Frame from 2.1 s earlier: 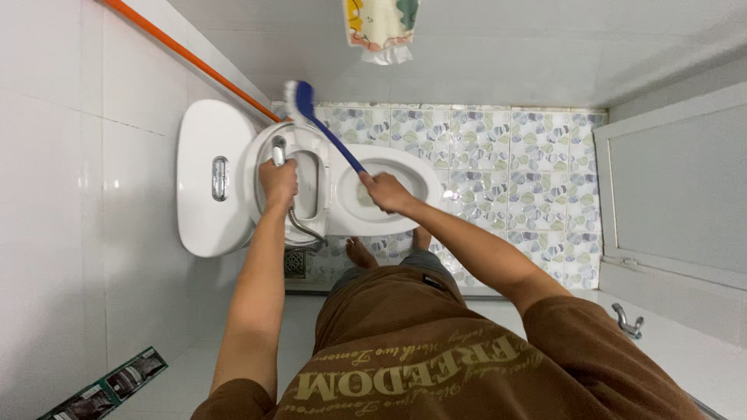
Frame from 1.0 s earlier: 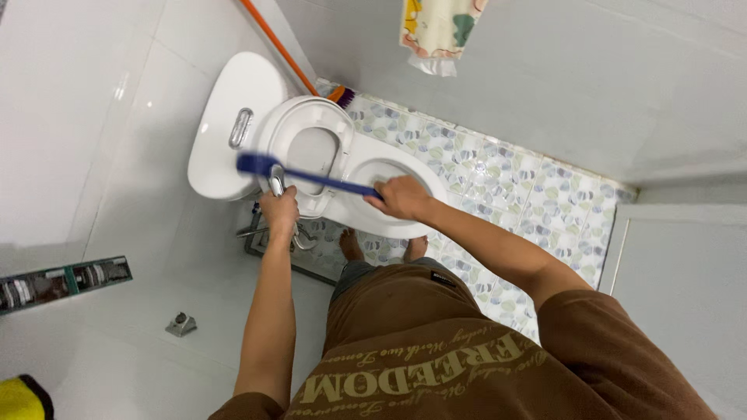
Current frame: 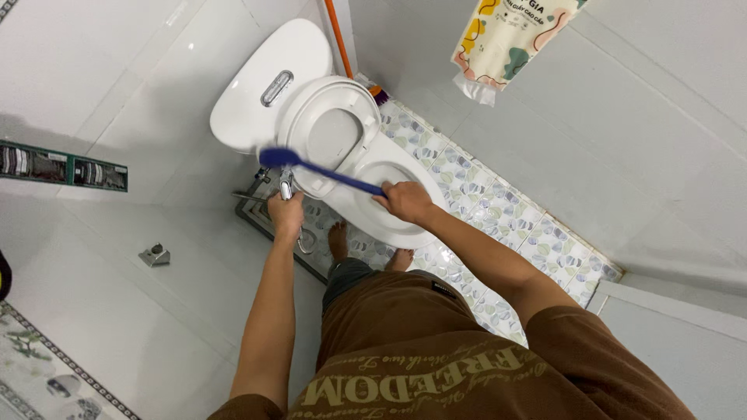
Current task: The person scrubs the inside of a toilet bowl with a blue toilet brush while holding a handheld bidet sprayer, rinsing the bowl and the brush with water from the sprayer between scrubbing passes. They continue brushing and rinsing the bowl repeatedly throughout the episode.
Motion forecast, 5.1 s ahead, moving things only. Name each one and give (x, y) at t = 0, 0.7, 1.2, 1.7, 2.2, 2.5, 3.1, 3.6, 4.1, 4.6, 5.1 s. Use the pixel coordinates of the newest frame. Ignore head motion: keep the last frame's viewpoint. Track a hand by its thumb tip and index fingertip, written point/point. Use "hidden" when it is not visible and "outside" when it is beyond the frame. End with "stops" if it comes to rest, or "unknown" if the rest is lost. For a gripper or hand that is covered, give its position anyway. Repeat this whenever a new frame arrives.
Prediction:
blue toilet brush: (331, 175) (349, 197) (360, 205) (366, 161) (390, 160) (388, 159) (385, 161) (390, 167) (385, 158) stops
chrome bidet sprayer: (286, 187) (289, 206) (313, 203) (335, 159) (355, 151) (361, 149) (347, 149) (345, 154) (351, 157) (351, 154) (350, 148)
left hand: (301, 192)/(299, 201) (301, 212)/(301, 221) (323, 209)/(320, 216) (338, 174)/(332, 176) (354, 163)/(348, 168) (358, 162)/(352, 166) (346, 162)/(340, 166) (343, 165)/(340, 165) (343, 170)/(339, 163) (342, 167)/(340, 158) (342, 158)/(341, 141)
right hand: (374, 199)/(389, 195) (384, 210)/(398, 204) (391, 216)/(407, 212) (377, 172)/(373, 184) (406, 179)/(393, 190) (391, 164)/(383, 171) (386, 167)/(380, 173) (391, 174)/(384, 180) (379, 164)/(375, 170) (377, 167)/(375, 173) (378, 170)/(374, 177)

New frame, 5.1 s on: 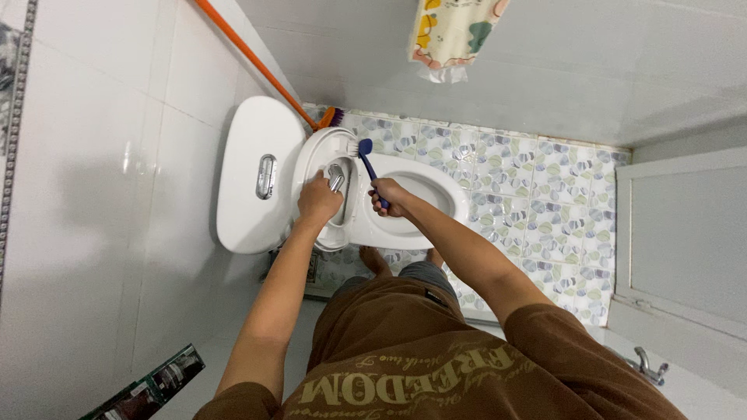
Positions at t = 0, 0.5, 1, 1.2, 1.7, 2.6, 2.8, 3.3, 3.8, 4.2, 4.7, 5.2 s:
blue toilet brush: (371, 173) (368, 168) (369, 156) (371, 147) (357, 120) (413, 140) (403, 127) (393, 121) (386, 125) (409, 111) (389, 142) (385, 137)
chrome bidet sprayer: (335, 178) (334, 173) (330, 183) (326, 176) (327, 159) (401, 188) (406, 186) (392, 177) (400, 176) (379, 171) (310, 170) (304, 167)
white toilet seat: (328, 188) (328, 188) (328, 188) (315, 177) (312, 172) (356, 193) (357, 194) (348, 189) (352, 188) (347, 186) (308, 182) (306, 177)
left hand: (333, 192)/(323, 176) (332, 184)/(321, 169) (332, 201)/(323, 195) (331, 194)/(319, 188) (332, 176)/(319, 169) (403, 204)/(394, 191) (405, 202)/(399, 191) (386, 193)/(384, 185) (394, 191)/(392, 180) (385, 186)/(375, 182) (326, 182)/(313, 182) (323, 180)/(310, 182)
right hand: (371, 183)/(371, 192) (369, 181)/(370, 190) (389, 174)/(389, 188) (387, 164)/(389, 177) (386, 152)/(394, 163) (445, 135)/(454, 131) (427, 118)/(432, 118) (417, 104)/(421, 98) (405, 106)/(409, 100) (439, 109)/(435, 107) (441, 148)/(434, 143) (424, 149)/(416, 142)

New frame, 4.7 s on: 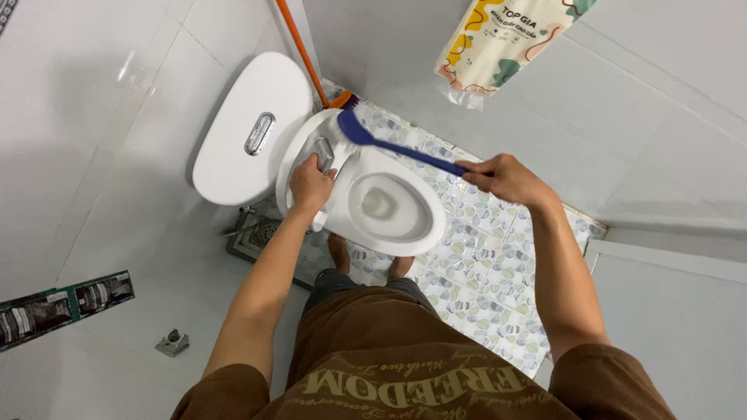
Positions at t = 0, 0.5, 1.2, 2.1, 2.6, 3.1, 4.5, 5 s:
blue toilet brush: (416, 155) (412, 149) (447, 179) (416, 154) (400, 151) (402, 151) (393, 152) (362, 151)
chrome bidet sprayer: (323, 155) (318, 150) (377, 176) (424, 222) (437, 221) (435, 219) (353, 165) (309, 148)
white toilet seat: (323, 169) (322, 164) (359, 181) (382, 198) (382, 196) (377, 194) (345, 180) (329, 172)
left hand: (336, 172)/(323, 168) (334, 170)/(319, 167) (380, 200)/(369, 182) (414, 235)/(424, 212) (422, 230)/(431, 215) (424, 235)/(432, 212) (356, 178)/(347, 158) (320, 161)/(306, 162)
right hand: (466, 180)/(459, 171) (447, 174)/(441, 164) (486, 206)/(483, 197) (444, 165)/(446, 168) (423, 149)/(423, 149) (426, 141)/(433, 140) (439, 183)/(439, 195) (365, 178)/(361, 195)

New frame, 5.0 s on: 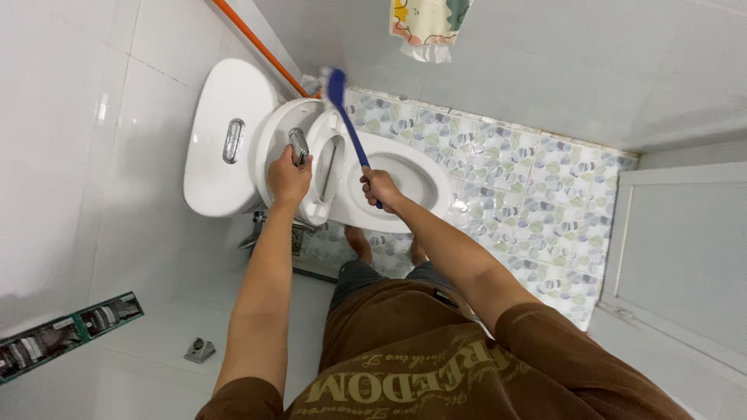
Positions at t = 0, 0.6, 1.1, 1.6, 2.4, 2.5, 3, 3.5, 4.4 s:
blue toilet brush: (354, 138) (337, 160) (332, 149) (309, 153) (333, 158) (331, 168) (371, 161) (382, 162) (353, 143)
chrome bidet sprayer: (299, 147) (271, 138) (273, 138) (274, 134) (282, 134) (288, 136) (330, 148) (330, 152) (273, 143)
white toilet seat: (323, 167) (311, 164) (312, 164) (317, 161) (320, 164) (327, 165) (348, 168) (353, 173) (308, 159)
left hand: (312, 158)/(299, 162) (286, 151)/(278, 153) (287, 151)/(277, 148) (289, 146)/(279, 145) (297, 148)/(284, 148) (303, 149)/(291, 147) (338, 162)/(328, 157) (340, 168)/(329, 163) (286, 162)/(274, 159)
right hand: (363, 165)/(363, 182) (338, 179)/(331, 196) (330, 150)/(324, 161) (304, 161)/(295, 175) (331, 171)/(326, 186) (332, 180)/(327, 195) (373, 169)/(372, 185) (385, 173)/(380, 180) (349, 146)/(349, 150)

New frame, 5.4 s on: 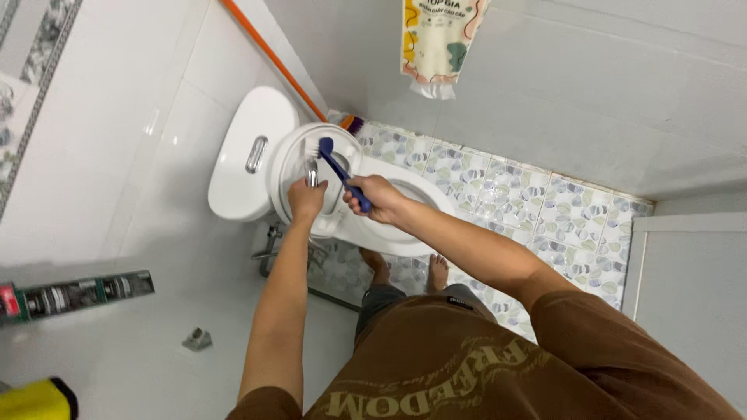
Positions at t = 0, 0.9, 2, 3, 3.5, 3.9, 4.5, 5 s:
blue toilet brush: (342, 174) (314, 226) (304, 173) (312, 159) (315, 163) (314, 173) (305, 171) (316, 207)
chrome bidet sprayer: (312, 174) (293, 236) (293, 236) (300, 217) (295, 208) (293, 206) (309, 230) (320, 250)
left hand: (327, 182)/(315, 190) (311, 237)/(307, 247) (309, 237)/(302, 248) (311, 224)/(306, 230) (307, 219)/(303, 226) (305, 217)/(301, 223) (321, 235)/(321, 241) (330, 254)/(327, 260)
right hand: (350, 182)/(351, 192) (321, 241)/(318, 238) (275, 159)/(296, 167) (306, 132)/(312, 139) (307, 141)/(313, 148) (307, 150)/(312, 157) (297, 156)/(305, 164) (303, 205)/(318, 201)

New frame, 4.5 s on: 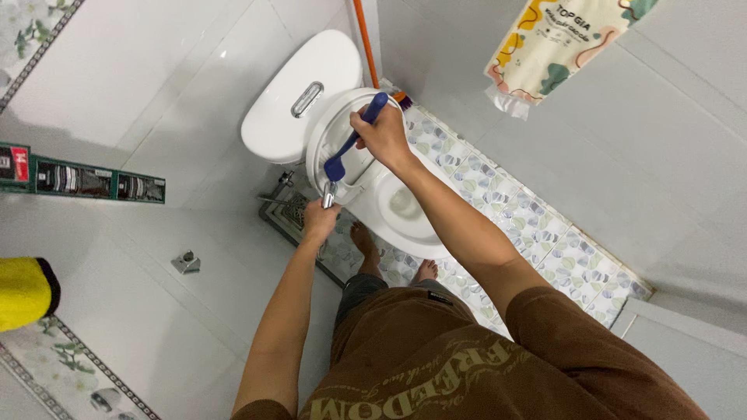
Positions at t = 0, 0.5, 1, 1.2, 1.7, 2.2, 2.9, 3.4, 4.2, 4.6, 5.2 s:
blue toilet brush: (354, 138) (348, 177) (353, 184) (354, 183) (352, 184) (355, 161) (371, 108) (390, 99) (350, 165) (351, 192) (356, 196)
chrome bidet sprayer: (329, 195) (331, 218) (329, 214) (331, 216) (328, 215) (329, 214) (329, 167) (349, 148) (328, 209) (340, 216) (336, 214)
left hand: (339, 205)/(336, 209) (340, 226)/(334, 230) (337, 227)/(332, 232) (339, 227)/(333, 233) (336, 226)/(331, 230) (338, 226)/(330, 229) (336, 180)/(330, 183) (357, 164)/(352, 169) (335, 219)/(330, 220) (347, 227)/(343, 229) (343, 223)/(338, 225)
right hand: (353, 120)/(356, 130) (337, 170)/(352, 172) (348, 172)/(356, 173) (353, 176)/(360, 174) (353, 178)/(360, 175) (355, 147)/(356, 152) (386, 70)/(384, 82) (420, 61)/(413, 75) (346, 145)/(349, 149) (346, 194)/(342, 189) (350, 199)/(349, 194)

